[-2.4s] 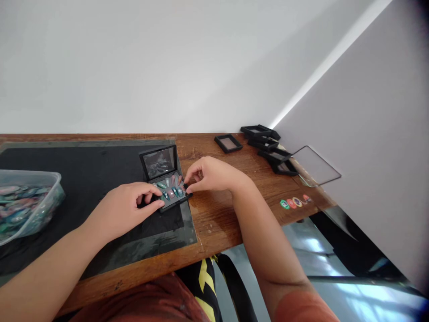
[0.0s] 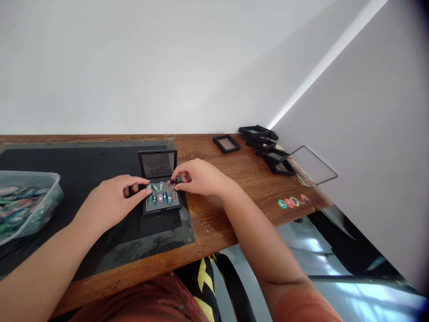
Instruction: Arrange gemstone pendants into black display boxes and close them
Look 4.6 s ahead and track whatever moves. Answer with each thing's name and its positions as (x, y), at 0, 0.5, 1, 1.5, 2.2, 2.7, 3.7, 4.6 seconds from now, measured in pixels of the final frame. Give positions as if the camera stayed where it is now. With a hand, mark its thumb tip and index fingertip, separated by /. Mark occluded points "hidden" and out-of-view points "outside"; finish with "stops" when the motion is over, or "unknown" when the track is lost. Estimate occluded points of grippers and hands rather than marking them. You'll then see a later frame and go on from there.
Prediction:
left hand: (150, 189)/(148, 186) (152, 189)/(149, 188) (152, 188)/(146, 189) (147, 180)/(139, 184) (151, 191)/(146, 189) (151, 191)/(149, 188) (151, 191)/(148, 188) (150, 185)/(144, 192)

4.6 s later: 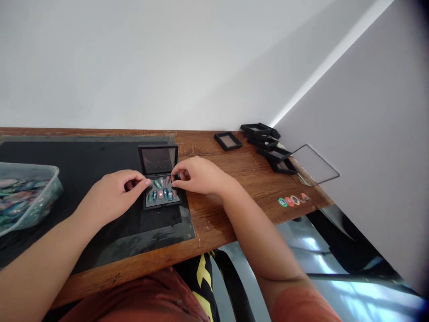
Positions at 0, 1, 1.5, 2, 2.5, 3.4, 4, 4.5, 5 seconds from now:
black hinged display box: (160, 179) (160, 179) (160, 179) (160, 179) (160, 179) (160, 179) (160, 179) (160, 180) (161, 188)
left hand: (150, 181)/(144, 188) (152, 187)/(140, 193) (144, 186)/(150, 179) (146, 188)/(148, 181) (151, 187)/(154, 179) (153, 186)/(152, 182) (138, 170)/(133, 165) (156, 210)/(135, 149) (161, 212)/(153, 170)
right hand: (174, 185)/(174, 181) (174, 185)/(174, 180) (174, 186)/(172, 180) (174, 187)/(173, 180) (174, 186)/(173, 179) (175, 186)/(173, 179) (190, 142)/(190, 144) (175, 147)/(170, 157) (178, 161)/(180, 169)

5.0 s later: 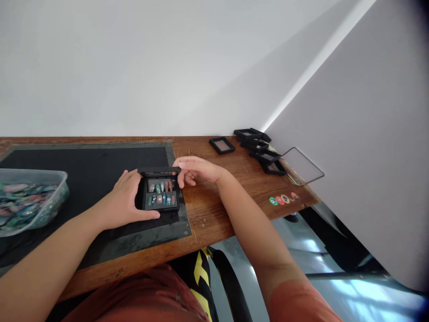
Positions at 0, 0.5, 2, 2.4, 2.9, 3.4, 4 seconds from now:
black hinged display box: (160, 190) (162, 193) (161, 193) (161, 191) (164, 191) (162, 185) (174, 177)
left hand: (160, 212)/(152, 174) (157, 208)/(154, 176) (161, 209)/(159, 176) (157, 211)/(154, 170) (156, 214)/(156, 173) (158, 205)/(152, 162) (158, 197)/(159, 181)
right hand: (175, 165)/(177, 172) (176, 207)/(178, 194) (170, 214)/(151, 173) (173, 207)/(157, 168) (168, 181)/(159, 173) (167, 159)/(169, 175) (173, 157)/(179, 167)

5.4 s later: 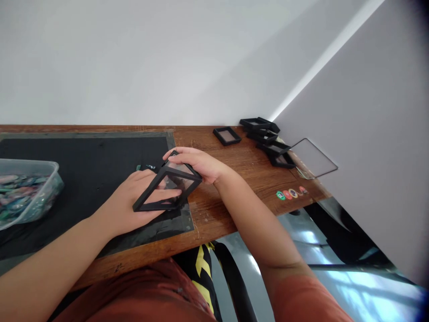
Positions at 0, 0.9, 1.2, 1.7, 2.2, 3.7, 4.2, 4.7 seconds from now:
black hinged display box: (168, 185) (207, 153) (237, 158) (250, 161) (252, 154) (259, 150) (257, 153) (235, 148)
black hinged display box: (227, 135) (227, 135) (227, 135) (227, 135) (227, 135) (146, 130) (124, 136) (89, 145)
left hand: (168, 201)/(176, 197) (165, 202)/(154, 161) (163, 199)/(156, 166) (160, 196)/(156, 167) (160, 197)/(158, 170) unknown
right hand: (168, 158)/(166, 158) (214, 143)/(210, 140) (246, 151)/(241, 148) (264, 156)/(251, 150) (259, 154)/(252, 141) (131, 102)/(157, 119) (250, 137)/(265, 114) (252, 131)/(250, 145)

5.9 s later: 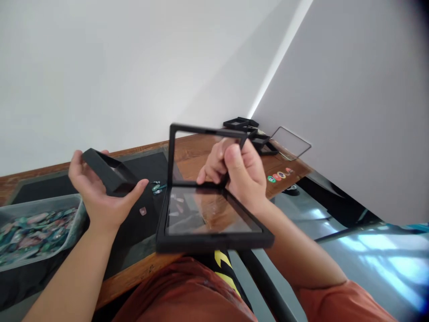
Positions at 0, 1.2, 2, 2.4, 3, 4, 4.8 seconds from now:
black hinged display box: (209, 192) (232, 161) (233, 156) stops
black hinged display box: (111, 172) hidden (131, 183) (142, 186) (139, 193) (141, 190) (139, 188)
right hand: (230, 137)/(226, 159) (242, 152)/(242, 152) (140, 206)/(111, 163) (150, 213)/(124, 166) (157, 226)/(118, 177) (154, 217)/(120, 170) (145, 214)/(119, 165)

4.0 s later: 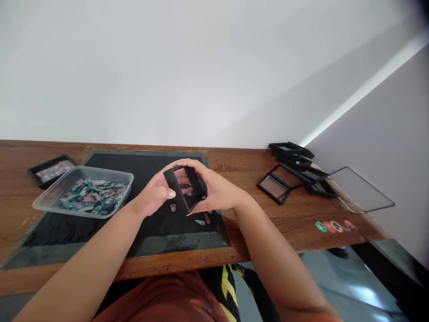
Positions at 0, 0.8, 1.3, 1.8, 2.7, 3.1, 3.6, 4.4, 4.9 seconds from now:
black hinged display box: (186, 188) (182, 185) (180, 178) (191, 171) (203, 176) (186, 160) (174, 162) (177, 162) (184, 167)
left hand: (178, 192)/(190, 164) (181, 190)/(178, 162) (183, 186)/(175, 159) (182, 188)/(180, 159) (194, 197)/(190, 180) (182, 172)/(174, 160) (181, 177)/(163, 164) (184, 182)/(169, 164) (186, 189)/(179, 169)
right hand: (189, 218)/(175, 165) (180, 211)/(172, 160) (173, 199)/(170, 155) (200, 171)/(188, 149) (212, 138)/(201, 148) (210, 146)/(206, 151) (200, 180)/(192, 171) (193, 197)/(188, 188) (196, 194)/(194, 192)

